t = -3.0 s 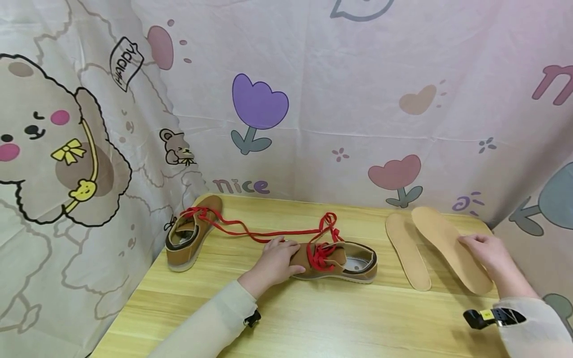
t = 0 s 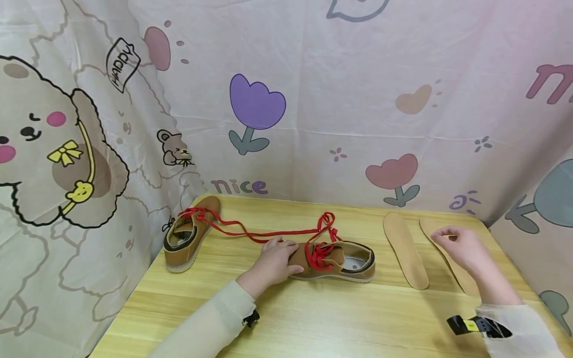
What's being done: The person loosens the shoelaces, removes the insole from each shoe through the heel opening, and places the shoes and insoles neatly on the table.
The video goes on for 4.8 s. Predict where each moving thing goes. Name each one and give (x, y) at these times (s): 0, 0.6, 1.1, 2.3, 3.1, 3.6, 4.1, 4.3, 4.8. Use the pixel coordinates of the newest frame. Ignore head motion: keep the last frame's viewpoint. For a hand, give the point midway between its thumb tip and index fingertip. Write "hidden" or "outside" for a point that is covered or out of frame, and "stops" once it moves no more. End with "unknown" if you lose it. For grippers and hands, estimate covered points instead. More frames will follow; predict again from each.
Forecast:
right hand: (431, 237) (405, 241) (383, 249) (368, 264) (364, 254) (363, 262) (362, 270) (359, 265) (351, 252)

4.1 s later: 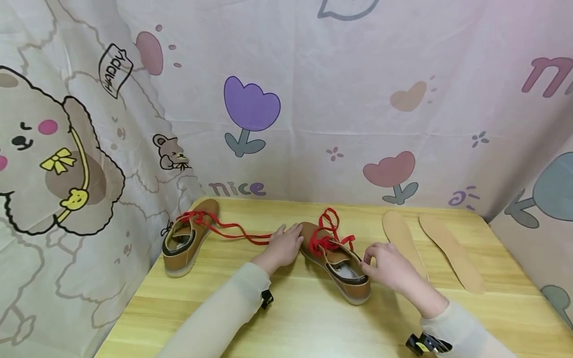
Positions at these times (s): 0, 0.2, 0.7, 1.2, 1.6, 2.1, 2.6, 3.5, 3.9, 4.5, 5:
brown shoe with red laces: (334, 261) (334, 261) (334, 261) (334, 261) (331, 261) (322, 260) stops
left hand: (297, 233) (297, 234) (308, 252) (315, 255) (311, 250) (306, 244) (304, 242) (308, 241) (317, 239) (338, 243) (333, 250)
right hand: (361, 269) (358, 264) (350, 252) (347, 256) (340, 261) (331, 263) (330, 263) (343, 260) (354, 259) (370, 252) (383, 248)

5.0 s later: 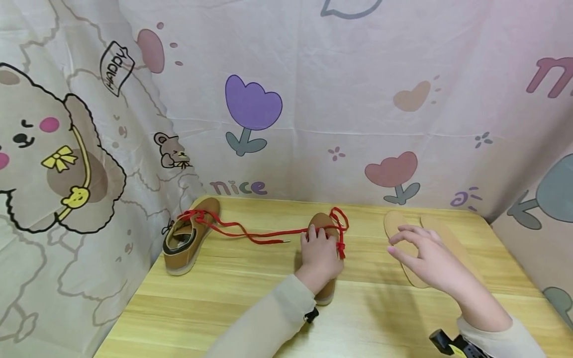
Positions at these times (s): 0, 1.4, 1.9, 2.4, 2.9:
brown shoe with red laces: (322, 258) (272, 246) (252, 243) (239, 240) hidden
left hand: (333, 250) (281, 238) (259, 235) (244, 232) unknown
right hand: (384, 249) (413, 243) (425, 240) (438, 240) unknown

